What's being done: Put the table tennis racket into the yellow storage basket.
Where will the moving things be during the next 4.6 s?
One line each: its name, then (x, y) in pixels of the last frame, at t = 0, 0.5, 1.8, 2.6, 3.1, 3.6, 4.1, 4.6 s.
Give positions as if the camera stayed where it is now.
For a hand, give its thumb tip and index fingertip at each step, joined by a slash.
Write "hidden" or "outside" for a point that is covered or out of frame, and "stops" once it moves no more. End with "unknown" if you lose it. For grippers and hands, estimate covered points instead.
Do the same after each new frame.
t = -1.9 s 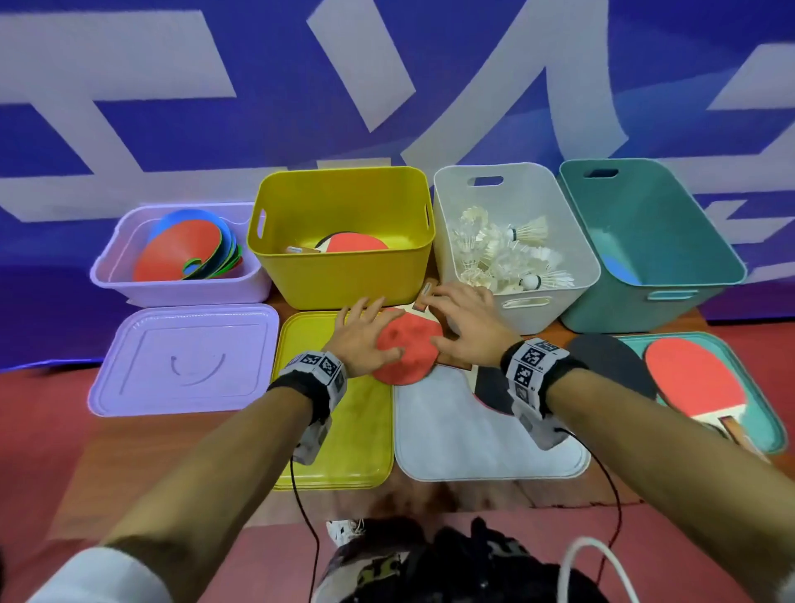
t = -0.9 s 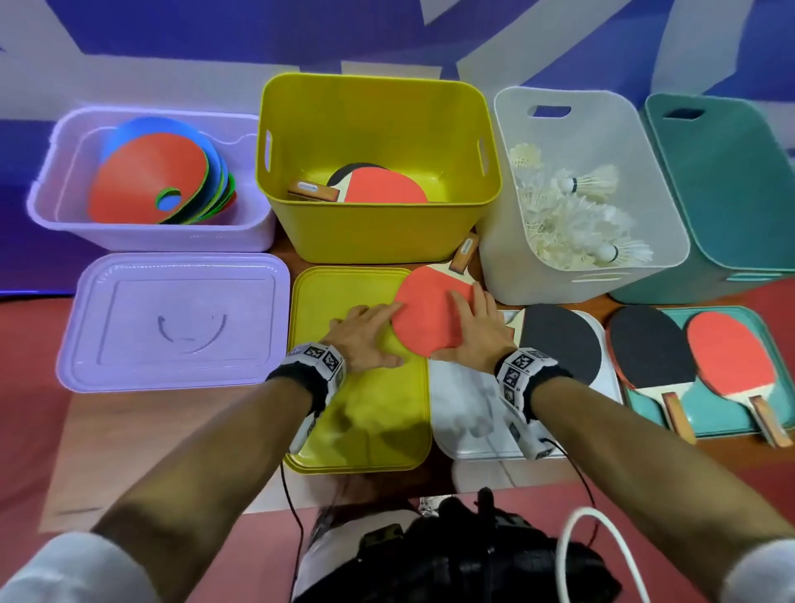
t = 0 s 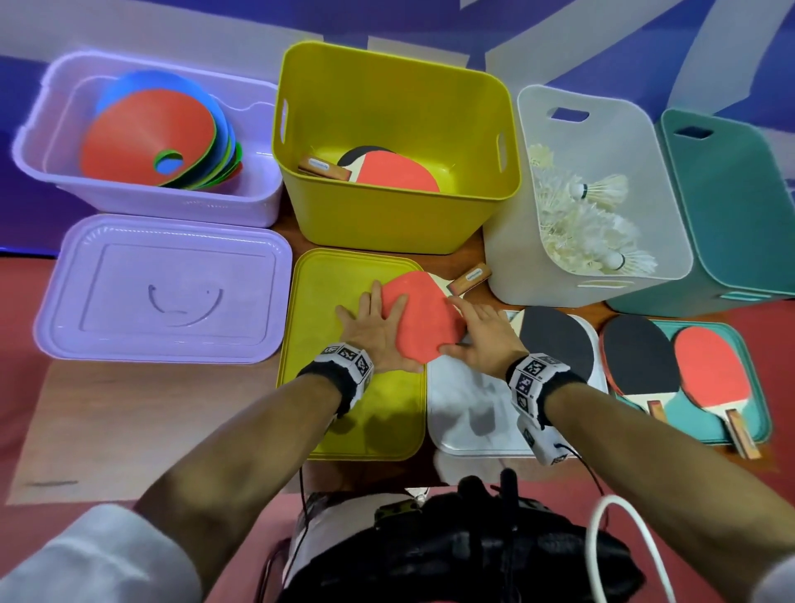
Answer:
red table tennis racket: (422, 315) (411, 321) (370, 286) (381, 136) (373, 157) stops
left hand: (424, 370)/(401, 292) (405, 374)/(391, 298) (372, 353)/(352, 266) (370, 182)/(354, 121) (382, 201)/(371, 151) (489, 316)/(489, 259) (515, 379)/(511, 333) (502, 369)/(505, 326)
right hand: (439, 348)/(451, 296) (427, 357)/(436, 289) (400, 341)/(401, 273) (408, 175)/(427, 114) (416, 190)/(429, 144) (531, 302)/(532, 240) (568, 393)/(578, 341) (537, 393)/(557, 326)

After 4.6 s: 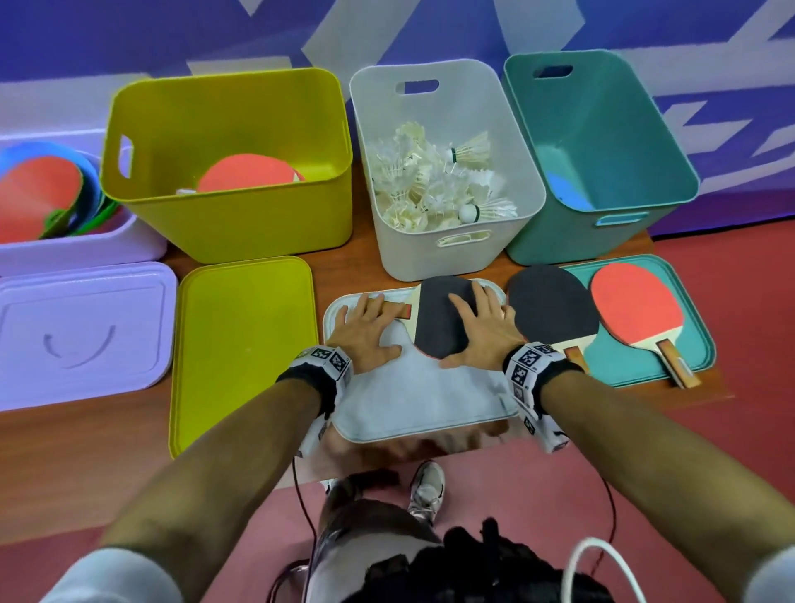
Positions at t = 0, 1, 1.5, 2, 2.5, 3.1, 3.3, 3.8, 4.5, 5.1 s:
black table tennis racket: (442, 316) (431, 322) (356, 333) (231, 250) (238, 164) (259, 169) stops
left hand: (401, 346)/(400, 304) (396, 350)/(393, 300) (352, 384)/(322, 315) (207, 315)/(173, 244) (198, 205)/(173, 141) (200, 200)/(190, 156) (229, 214)/(221, 170) (380, 257)/(372, 198) (540, 351)/(542, 299) (570, 375)/(549, 323)
right hand: (440, 363)/(454, 293) (428, 367)/(441, 287) (360, 392)/(358, 295) (242, 319)/(219, 205) (219, 216)/(218, 115) (231, 185)/(255, 124) (250, 194)/(264, 134) (420, 239)/(427, 169) (582, 349)/(599, 298) (591, 356)/(594, 321)

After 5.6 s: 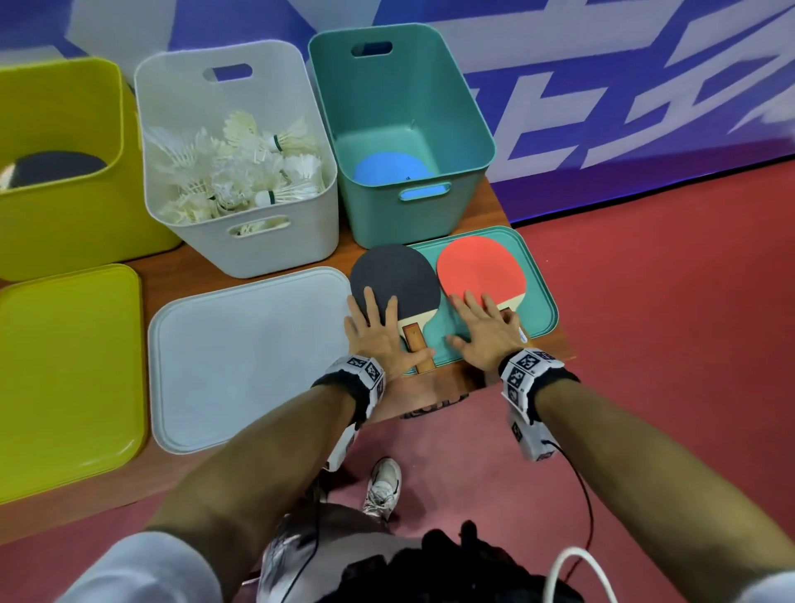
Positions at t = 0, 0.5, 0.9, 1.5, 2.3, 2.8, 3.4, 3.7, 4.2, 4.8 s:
black table tennis racket: (396, 286) (376, 289) (373, 293) (336, 317) (326, 313) (77, 356) outside (15, 140) (44, 162) (44, 162)
left hand: (433, 349)/(393, 295) (387, 359)/(373, 304) (339, 367)/(342, 318) (263, 373)/(292, 312) (319, 360)/(296, 307) (51, 432)/(11, 372) outside outside outside (81, 204)/(74, 155)
right hand: (448, 335)/(454, 293) (440, 342)/(448, 295) (377, 348)/(378, 301) (348, 362)/(344, 293) (324, 360)/(327, 285) (75, 407)/(50, 338) outside outside (0, 195)/(29, 142) (143, 200)/(145, 142)

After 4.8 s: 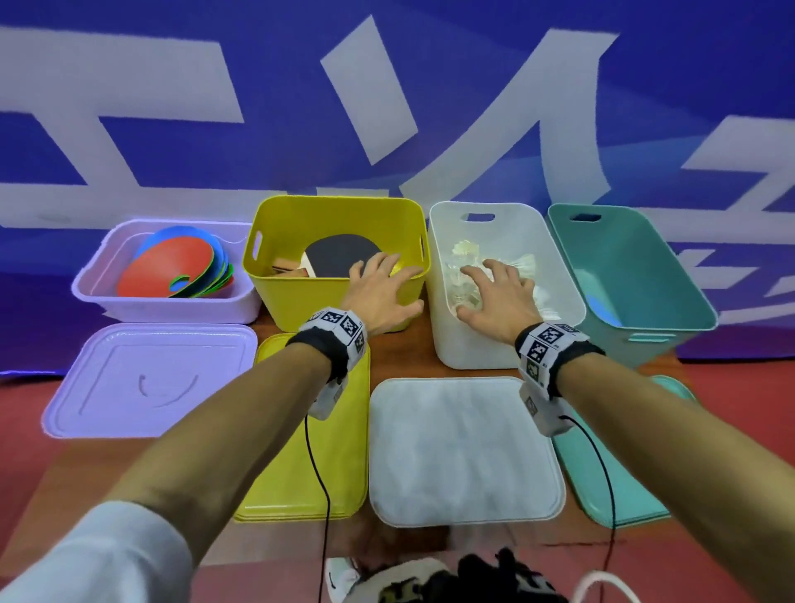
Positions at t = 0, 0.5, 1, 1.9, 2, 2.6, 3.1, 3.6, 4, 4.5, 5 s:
red table tennis racket: (666, 424) (666, 424) (666, 424) (659, 418) (656, 417) (631, 453) (617, 457) (593, 437) (433, 416) (320, 315) (328, 238)
left hand: (421, 301)/(419, 267) (593, 389)/(592, 349) (611, 460)/(606, 421) (591, 467)/(577, 416) (590, 467)/(578, 417) (579, 469)/(561, 402) (593, 499)/(597, 421) (585, 484)/(580, 410) (448, 476)/(413, 400) (320, 371)/(296, 308) (308, 270)/(300, 235)
right hand: (458, 306)/(465, 266) (619, 382)/(626, 338) (656, 474)/(657, 431) (631, 453)/(666, 416) (628, 451)/(663, 417) (639, 509)/(639, 437) (634, 516)/(645, 436) (621, 493)/(617, 416) (472, 468)/(451, 393) (346, 361)/(339, 293) (335, 271)/(342, 220)

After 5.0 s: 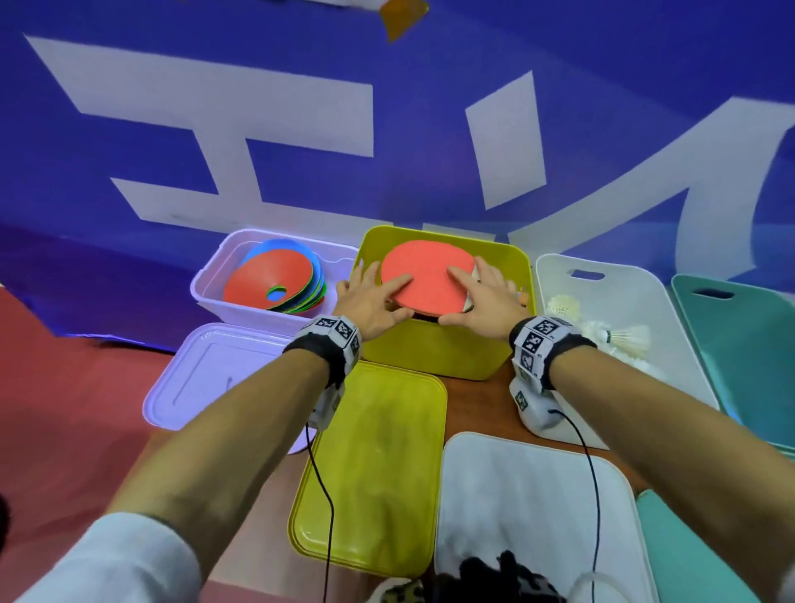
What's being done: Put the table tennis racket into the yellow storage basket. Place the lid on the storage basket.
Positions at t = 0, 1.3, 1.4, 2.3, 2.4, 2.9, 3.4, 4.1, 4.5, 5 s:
red table tennis racket: (430, 277) (430, 299) stops
purple lid with handle: (221, 375) (221, 375) (221, 375) (281, 387) (281, 387) (272, 373) (271, 318) (283, 311) (286, 322) (283, 323)
left hand: (411, 310)/(406, 273) (334, 416)/(323, 369) (313, 417)/(301, 373) (212, 455)/(224, 403) (214, 454)/(225, 403) (211, 411)/(213, 367) (211, 326)/(203, 285) (235, 299)/(225, 257) (250, 323)/(243, 270) (250, 314)/(250, 271)
right hand: (438, 317)/(452, 265) (373, 415)/(370, 358) (352, 423)/(349, 366) (264, 467)/(286, 399) (265, 464)/(286, 400) (260, 423)/(284, 375) (280, 330)/(283, 310) (302, 274)/(309, 248) (306, 264)/(317, 245) (270, 300)/(272, 275)

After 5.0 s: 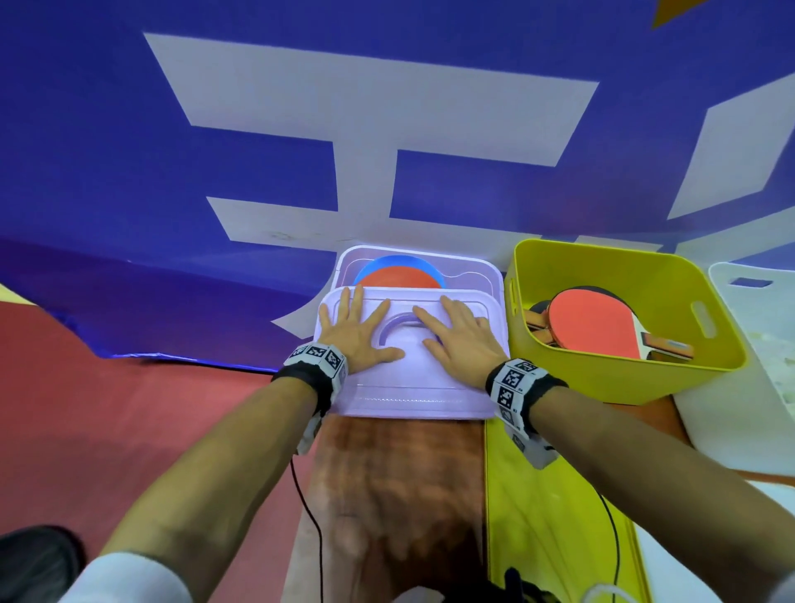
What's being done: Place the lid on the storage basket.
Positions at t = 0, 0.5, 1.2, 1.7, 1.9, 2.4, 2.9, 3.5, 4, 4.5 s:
purple lid with handle: (410, 352) (411, 340) (413, 311) (416, 308) (416, 307) (417, 301) stops
left hand: (403, 353)/(385, 300) (399, 397)/(398, 333) (405, 379)/(391, 316) (377, 348)/(385, 314) (383, 346)/(383, 310) (396, 334)/(389, 298) (397, 333)/(390, 297) (460, 398)/(456, 353) (528, 522)/(519, 461) (524, 576)/(510, 496)
right hand: (427, 337)/(420, 306) (421, 331)/(424, 299) (436, 356)/(438, 322) (441, 361)/(442, 324) (440, 363)/(443, 325) (436, 353)/(447, 312) (435, 346)/(446, 309) (501, 416)/(502, 371) (568, 539)/(570, 476) (570, 577)/(565, 498)

